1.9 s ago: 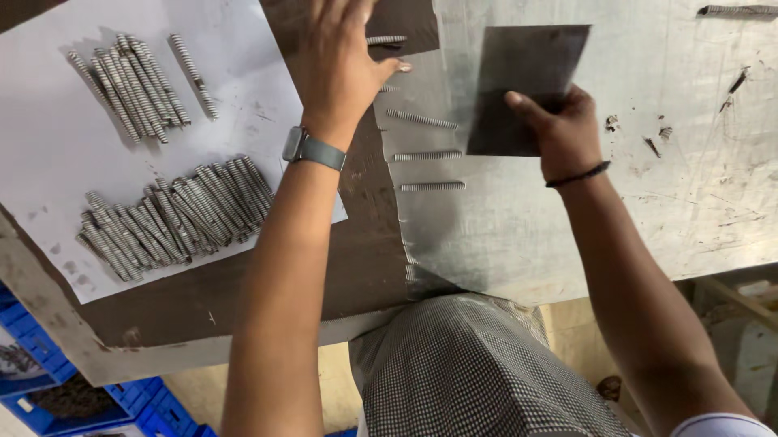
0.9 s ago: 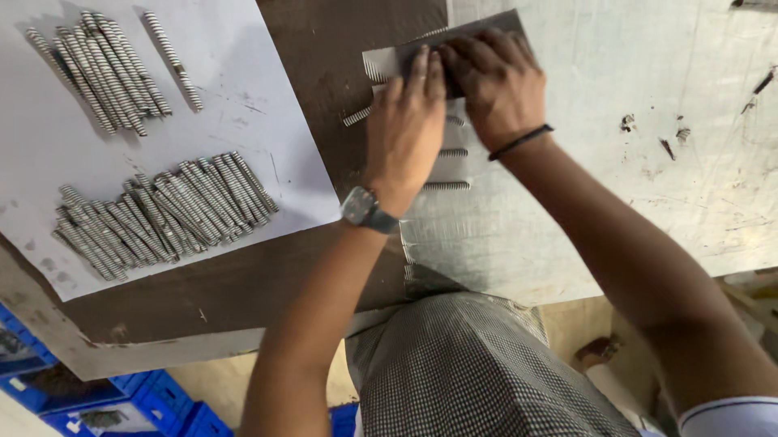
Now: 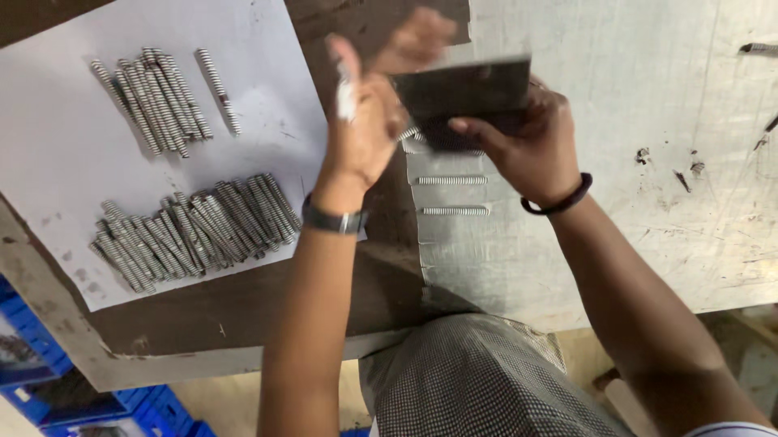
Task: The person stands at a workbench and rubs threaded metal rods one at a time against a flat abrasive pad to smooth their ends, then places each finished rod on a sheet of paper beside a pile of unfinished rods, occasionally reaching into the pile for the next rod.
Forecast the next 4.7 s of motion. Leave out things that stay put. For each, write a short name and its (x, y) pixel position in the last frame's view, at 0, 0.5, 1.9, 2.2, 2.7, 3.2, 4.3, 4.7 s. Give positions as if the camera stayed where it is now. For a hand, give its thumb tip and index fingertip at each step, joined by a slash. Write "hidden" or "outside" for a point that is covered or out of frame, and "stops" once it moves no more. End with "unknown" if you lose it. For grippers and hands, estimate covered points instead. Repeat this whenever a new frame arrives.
flat metal scraper: (462, 100) (487, 89) (485, 67) (452, 69) (453, 56) (529, 54) (453, 7) (498, 0)
thin striped rod: (436, 70) (437, 78) hidden (442, 102) stops
thin striped rod: hidden hidden hidden (429, 36) (433, 8) (446, 53) (430, 51) (430, 51)
left hand: (346, 61)/(415, 25) (452, 70)/(442, 50) (445, 108)/(448, 65) (417, 104)/(420, 66) (396, 69)/(401, 24) (437, 49)/(427, 14) outside (453, 45)/outside
right hand: (463, 119)/(470, 98) (483, 93)/(482, 82) (483, 77)/(470, 59) (447, 82)/(437, 54) (457, 52)/(438, 32) (532, 53)/(516, 42) (458, 2)/outside (500, 1)/outside

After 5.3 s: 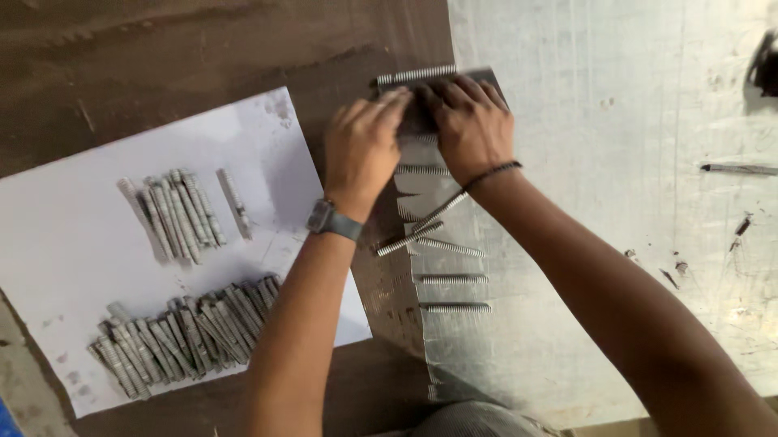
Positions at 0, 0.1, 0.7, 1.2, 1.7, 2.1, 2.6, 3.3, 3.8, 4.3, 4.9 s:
flat metal scraper: (440, 103) (445, 106) (466, 97) (433, 76) (489, 93) (436, 72) (435, 44) (428, 28) outside (473, 2) outside
thin striped rod: (417, 74) (422, 74) (422, 111) stops
thin striped rod: hidden hidden hidden (411, 44) (431, 57) (426, 67) (419, 82) stops
thin striped rod: hidden hidden hidden hidden hidden hidden (409, 1) (410, 57) stops
left hand: (389, 124)/(402, 88) (383, 108)/(397, 70) (434, 132)/(434, 93) (392, 100)/(402, 68) (413, 61)/(407, 33) (403, 93)/(408, 61) (370, 33)/outside (387, 44)/(391, 15) outside unknown
right hand: (440, 106)/(423, 86) (447, 100)/(429, 82) (458, 97)/(447, 83) (432, 85)/(418, 62) (489, 88)/(478, 70) (434, 82)/(425, 60) (438, 35)/(421, 15) (425, 33)/(413, 12) outside outside outside

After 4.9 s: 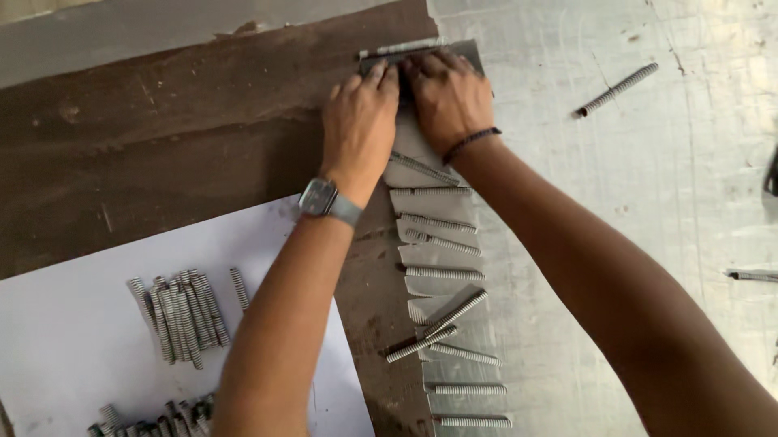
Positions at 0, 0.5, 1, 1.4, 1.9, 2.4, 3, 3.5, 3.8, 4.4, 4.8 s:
flat metal scraper: (422, 75) (420, 60) (425, 56) (410, 22) (580, 170) (609, 259) (532, 85) (485, 167) (466, 201) (469, 348) (494, 402)
thin striped rod: (401, 47) (411, 27) (413, 48) (415, 65) (417, 89) (417, 89) (417, 89) hidden hidden hidden hidden
thin striped rod: hidden hidden hidden outside outside (424, 10) hidden hidden hidden hidden hidden
bunch of striped rods: hidden hidden hidden hidden hidden hidden hidden hidden (435, 239) (443, 395) outside
left hand: (385, 92)/(390, 69) (383, 30)/(391, 21) (395, 71)/(392, 62) (372, 28)/(374, 15) unknown
right hand: (416, 75)/(408, 60) (424, 54)/(413, 42) (414, 76)/(409, 53) (402, 18)/(390, 4) (596, 181)/(598, 176) (606, 255)/(636, 238) (526, 111)/(586, 52) unknown

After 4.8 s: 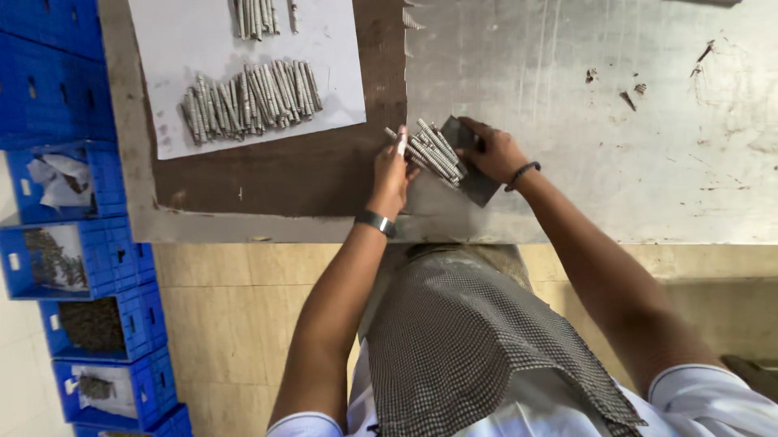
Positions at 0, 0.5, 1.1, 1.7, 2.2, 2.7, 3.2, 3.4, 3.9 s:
flat metal scraper: (472, 161) (475, 178) (375, 114) (468, 131) (494, 161) (531, 181) (451, 237) (443, 243) (461, 185)
bunch of striped rods: (433, 153) (429, 160) (340, 108) (218, 26) (235, 14) (227, 21) stops
left hand: (403, 128)/(412, 139) (372, 126)/(392, 116) (356, 113)/(378, 107) (267, 40)/(267, 39) (244, 2)/(234, 3) (237, 152)/(254, 151) (413, 248)/(403, 211) (419, 262)/(408, 221) (432, 204)/(419, 163)
right hand: (457, 150)/(461, 112) (470, 168)/(485, 132) (383, 113)/(384, 88) (473, 128)/(489, 117) (502, 159)/(518, 151) (547, 184)/(556, 159) (437, 241)/(425, 219) (420, 255)/(417, 228) (432, 196)/(430, 168)

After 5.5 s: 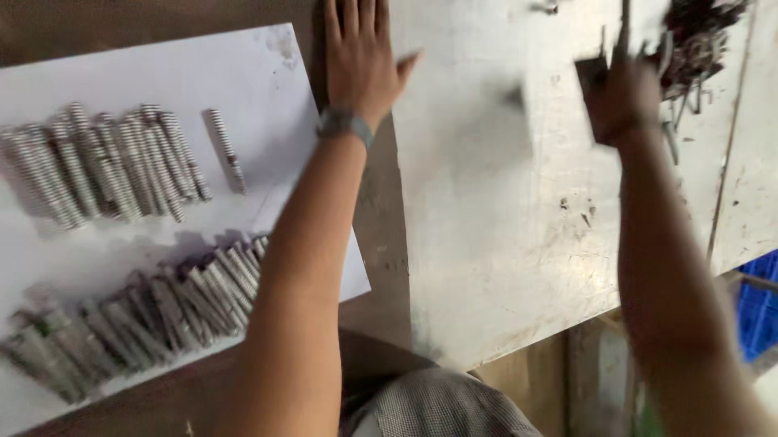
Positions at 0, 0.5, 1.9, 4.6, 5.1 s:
flat metal scraper: (608, 97) (512, 279) (487, 338) (548, 321) (545, 305)
white paper sheet: (152, 225) (152, 225) (130, 177) (99, 260) (99, 260)
right hand: (575, 68)/(587, 59) (505, 261)/(540, 250) (486, 323)/(516, 307) (529, 326)/(539, 317) (525, 304)/(540, 291)

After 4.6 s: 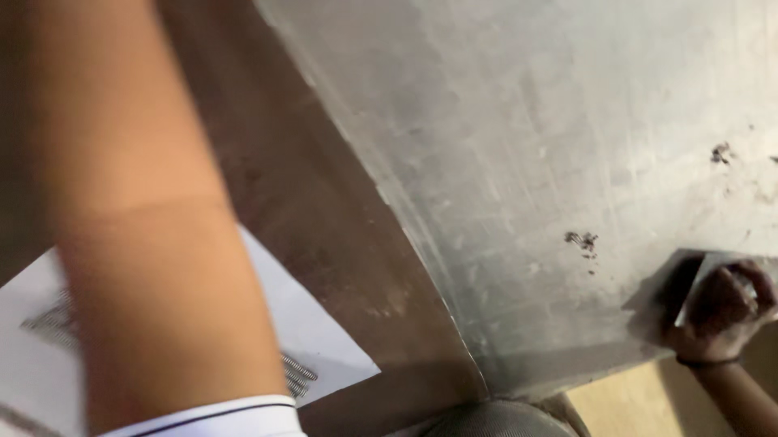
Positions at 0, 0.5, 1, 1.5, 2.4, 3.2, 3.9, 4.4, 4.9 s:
flat metal scraper: (723, 291) (713, 276) (709, 249) (696, 222) (612, 272) (623, 248) (574, 297) (494, 342) (474, 355)
right hand: (689, 298)/(705, 287) (675, 275)/(700, 259) (665, 259)/(691, 237) (642, 241)/(684, 197) (597, 272)/(597, 265) (609, 243)/(668, 210) (596, 315)/(569, 295) (496, 355)/(477, 336) (480, 363)/(460, 350)

